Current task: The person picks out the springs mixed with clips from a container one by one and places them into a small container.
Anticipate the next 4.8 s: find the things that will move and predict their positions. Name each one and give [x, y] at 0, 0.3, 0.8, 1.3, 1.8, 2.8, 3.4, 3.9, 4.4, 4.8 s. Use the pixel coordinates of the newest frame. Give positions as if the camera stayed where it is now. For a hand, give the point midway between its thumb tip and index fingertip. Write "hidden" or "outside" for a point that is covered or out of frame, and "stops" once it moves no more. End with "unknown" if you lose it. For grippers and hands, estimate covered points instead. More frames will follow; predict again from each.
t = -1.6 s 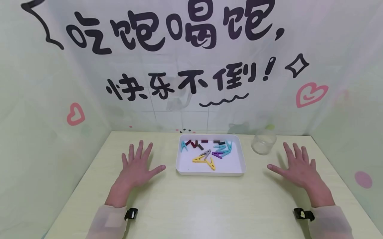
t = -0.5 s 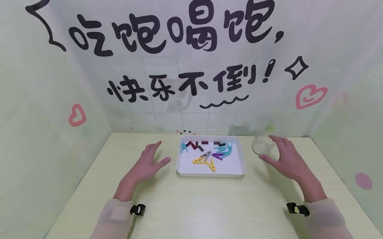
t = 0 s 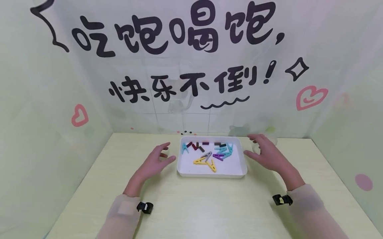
dark green spring: [223, 145] [223, 145] [223, 145] [223, 145] [222, 146] [225, 144] [241, 139] [260, 135] [266, 135] [266, 137]
left hand: [167, 150] [170, 150] [172, 153] stops
right hand: [241, 144] [231, 142] [220, 144] [219, 146] [218, 149] [219, 147] [237, 142] [256, 138] [262, 138] [260, 138]

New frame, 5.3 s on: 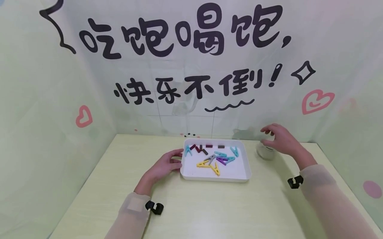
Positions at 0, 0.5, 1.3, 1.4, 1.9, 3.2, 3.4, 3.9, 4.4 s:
brown spring: [221, 146] [221, 146] [221, 146] [221, 146] [221, 146] [229, 144] [231, 144] [240, 141] [257, 138]
right hand: [256, 137] [239, 138] [220, 147] [219, 148] [216, 151] [223, 147] [226, 146] [235, 143] [252, 140]

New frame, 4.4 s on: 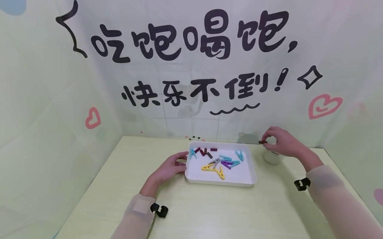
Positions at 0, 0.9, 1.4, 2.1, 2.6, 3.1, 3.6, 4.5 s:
brown spring: [263, 142] [274, 152] hidden hidden hidden hidden hidden hidden
right hand: [258, 144] [268, 146] [260, 140] [237, 140] [223, 144] [211, 147] [208, 152] [209, 155]

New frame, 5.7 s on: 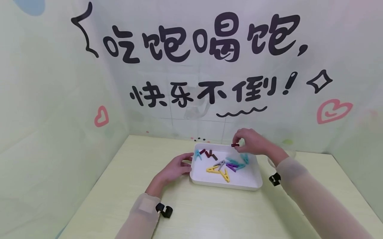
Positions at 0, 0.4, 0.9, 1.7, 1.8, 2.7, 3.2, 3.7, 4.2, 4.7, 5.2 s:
dark red spring: [235, 145] [246, 144] [265, 146] [285, 148] [285, 149] hidden hidden hidden hidden hidden hidden
right hand: [228, 147] [240, 147] [258, 148] [277, 151] [278, 151] [258, 142] [239, 143] [225, 146] [213, 153] [209, 157] [209, 158]

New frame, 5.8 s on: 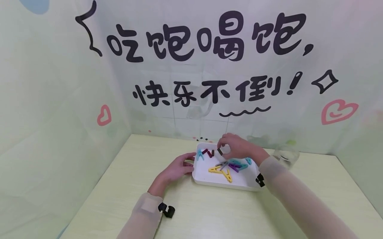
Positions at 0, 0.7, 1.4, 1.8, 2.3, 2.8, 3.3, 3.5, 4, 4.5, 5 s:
brown spring: [220, 151] [239, 147] [269, 145] [282, 147] [290, 149] hidden hidden hidden hidden hidden hidden
right hand: [214, 153] [234, 149] [264, 147] [276, 148] [284, 150] [279, 145] [258, 139] [248, 137] [224, 142] [211, 149] [210, 154]

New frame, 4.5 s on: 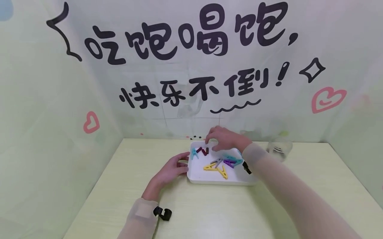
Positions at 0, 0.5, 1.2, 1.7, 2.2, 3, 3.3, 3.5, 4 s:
brown spring: [207, 151] [209, 151] [216, 150] [222, 146] [229, 143] [258, 138] [270, 138] [276, 139] hidden
right hand: [203, 147] [204, 153] [210, 151] [216, 149] [224, 146] [252, 140] [264, 140] [270, 142] [273, 143]

